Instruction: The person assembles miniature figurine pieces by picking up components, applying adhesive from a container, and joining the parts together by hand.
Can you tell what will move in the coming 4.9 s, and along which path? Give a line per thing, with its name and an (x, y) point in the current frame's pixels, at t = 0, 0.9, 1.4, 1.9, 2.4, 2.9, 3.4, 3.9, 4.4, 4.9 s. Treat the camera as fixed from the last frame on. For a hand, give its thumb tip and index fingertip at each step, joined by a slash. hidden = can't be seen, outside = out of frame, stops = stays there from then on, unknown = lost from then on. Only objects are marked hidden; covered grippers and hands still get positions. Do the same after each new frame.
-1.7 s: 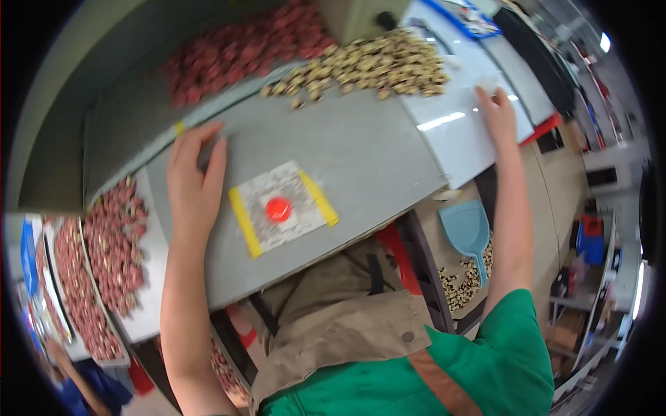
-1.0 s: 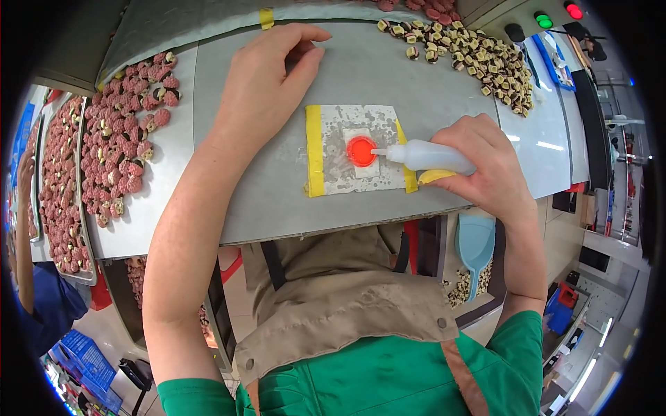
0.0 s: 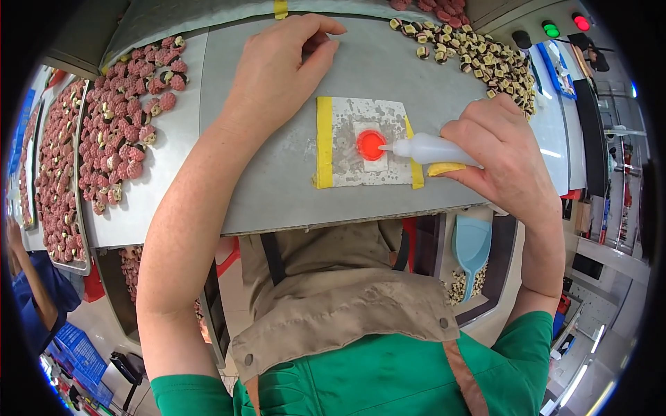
translucent plastic glue bottle: (434, 150) (556, 145) (558, 147) stops
pink berry-shaped figurine cap: hidden hidden hidden (331, 61) (337, 121) (336, 128) (346, 133) (351, 138) (349, 137) (360, 155)
cream and brown figurine head: hidden hidden hidden (433, 62) (426, 85) (424, 88) (374, 152) (392, 139) (363, 138) (370, 162)
left hand: (331, 47)/(335, 32) (347, 9)/outside outside (313, 56)/(330, 38) (305, 121)/(329, 93) (305, 128)/(329, 97) (325, 140)/(339, 106) (330, 138)/(349, 113) (335, 140)/(349, 116) (345, 151)/(354, 116)
right hand: (447, 177)/(454, 139) (545, 147)/(549, 139) (564, 141)/(571, 136) (438, 78)/(437, 58) (436, 86)/(429, 69) (436, 101)/(430, 83) (395, 163)/(383, 144) (403, 156)/(395, 128) (377, 159)/(374, 124) (369, 181)/(380, 135)

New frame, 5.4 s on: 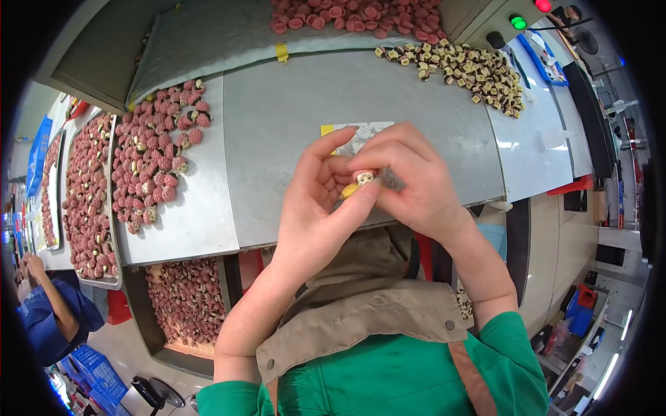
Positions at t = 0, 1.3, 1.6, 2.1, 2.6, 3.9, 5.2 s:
pink berry-shaped figurine cap: hidden (263, 29) (323, 140) (334, 162) (329, 171) (359, 178) hidden
cream and brown figurine head: hidden (408, 93) (408, 99) (376, 161) (368, 166) (364, 185) hidden
left hand: (372, 186)/(345, 130) (274, 35)/(269, 25) (330, 147)/(328, 115) (334, 170)/(332, 141) (308, 171)/(323, 145) (343, 180)/(329, 137) (219, 84)/(218, 64)
right hand: (361, 186)/(357, 168) (416, 104)/(413, 89) (416, 107)/(412, 95) (394, 165)/(383, 151) (387, 173)/(372, 156) (349, 204)/(353, 172) (434, 117)/(432, 108)

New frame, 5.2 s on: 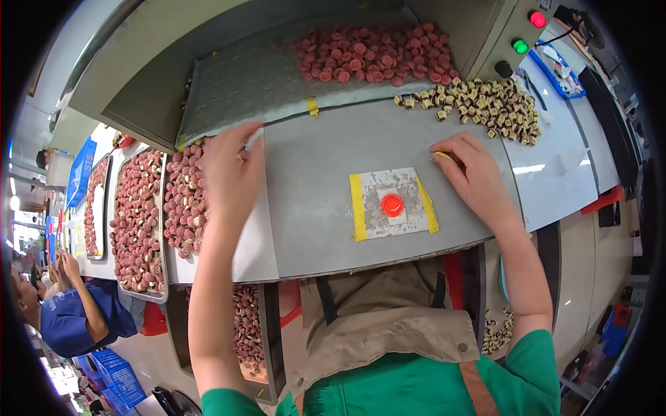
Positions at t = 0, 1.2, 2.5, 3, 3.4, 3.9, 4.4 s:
pink berry-shaped figurine cap: hidden (363, 213) (355, 216) (367, 223) (377, 225) hidden hidden
cream and brown figurine head: (435, 155) (417, 176) (363, 217) (373, 227) (380, 229) hidden hidden
left hand: (256, 143)/(254, 125) (352, 219)/(357, 195) (344, 218)/(359, 202) (356, 224)/(358, 194) (381, 236)/(361, 192) (161, 263)/(153, 257) (265, 148)/(261, 133)
right hand: (443, 161)/(441, 153) (429, 184)/(421, 171) (374, 226)/(365, 208) (372, 236)/(370, 214) (376, 239)/(374, 220) (441, 118)/(440, 107) (447, 170)/(443, 158)

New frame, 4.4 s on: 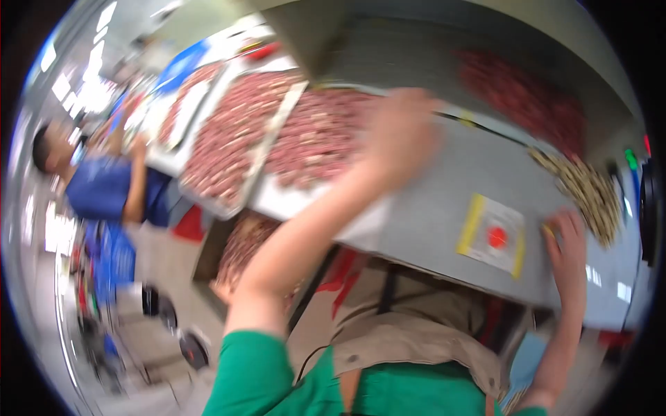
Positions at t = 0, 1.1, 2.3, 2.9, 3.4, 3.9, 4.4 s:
pink berry-shaped figurine cap: hidden (459, 180) (476, 214) (489, 219) (474, 217) (476, 224) (483, 229)
cream and brown figurine head: hidden (542, 240) (535, 234) (541, 240) (536, 234) (501, 242) (505, 240)
left hand: (432, 130)/(435, 115) (446, 177)/(460, 176) (467, 210)/(484, 204) (478, 215)/(495, 209) (459, 206)/(474, 199) (463, 216)/(479, 205) (471, 221)/(485, 215)
right hand: (552, 236)/(555, 225) (550, 249)/(549, 236) (540, 242)/(541, 229) (545, 247)/(545, 233) (543, 243)/(543, 229) (510, 253)/(508, 236) (507, 250)/(507, 235)

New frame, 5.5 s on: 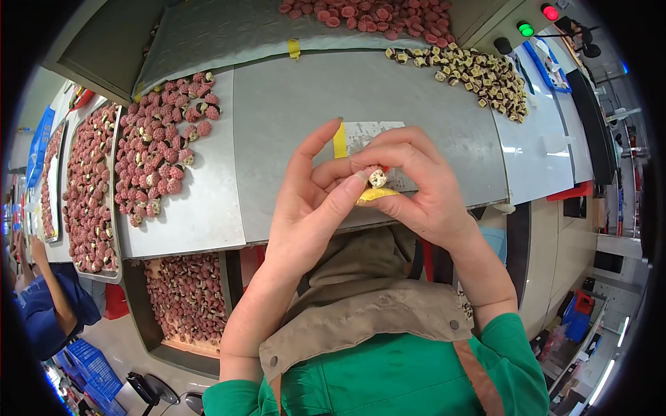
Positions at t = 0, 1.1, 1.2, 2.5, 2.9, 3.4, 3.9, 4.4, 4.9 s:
pink berry-shaped figurine cap: hidden hidden hidden (353, 167) (349, 163) (351, 163) (366, 167) stops
cream and brown figurine head: hidden (395, 65) (396, 69) (432, 130) (427, 132) (382, 161) (383, 161) (379, 167) (376, 167)
left hand: (360, 177)/(336, 126) (112, 214)/(103, 202) (121, 201)/(112, 186) (347, 165)/(356, 139) (329, 164)/(344, 135) (342, 169)/(347, 142) (351, 168)/(364, 153) (361, 178)/(362, 154) (360, 169)/(366, 154)
right hand: (365, 193)/(368, 161) (401, 69)/(403, 57) (404, 77)/(406, 65) (442, 137)/(434, 121) (440, 141)/(429, 125) (398, 168)/(383, 150) (396, 170)/(385, 149) (385, 183)/(382, 160) (379, 185)/(384, 162)

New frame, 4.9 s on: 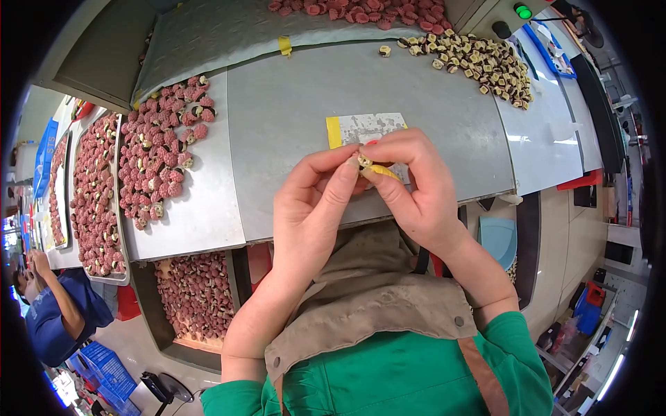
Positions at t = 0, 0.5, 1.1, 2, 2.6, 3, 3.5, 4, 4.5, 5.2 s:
pink berry-shaped figurine cap: (356, 161) (377, 180) hidden hidden hidden hidden hidden hidden hidden hidden
cream and brown figurine head: (364, 162) (382, 188) hidden hidden hidden hidden hidden hidden hidden hidden
pink berry-shaped figurine cap: hidden hidden hidden hidden (340, 149) (339, 160) (341, 164) (342, 161) (358, 164) (368, 176)
cream and brown figurine head: (384, 50) (384, 50) (384, 50) (429, 116) (430, 118) (379, 153) (382, 151) (353, 163) (365, 168) (368, 183)
left hand: (347, 165)/(355, 149) (386, 198)/(349, 136) (118, 221)/(115, 209) (335, 21)/(324, 11) (327, 154)/(335, 130) (318, 160)/(333, 136) (315, 165)/(333, 142) (328, 160)/(345, 146) (343, 167)/(340, 137) (369, 187)/(346, 144)
right hand: (368, 180)/(372, 157) (370, 201)/(373, 176) (411, 83)/(405, 67) (433, 126)/(427, 96) (441, 126)/(435, 111) (395, 163)/(386, 147) (396, 161)/(387, 145) (368, 170)/(360, 148) (362, 179)/(366, 149) (367, 188)/(368, 164)

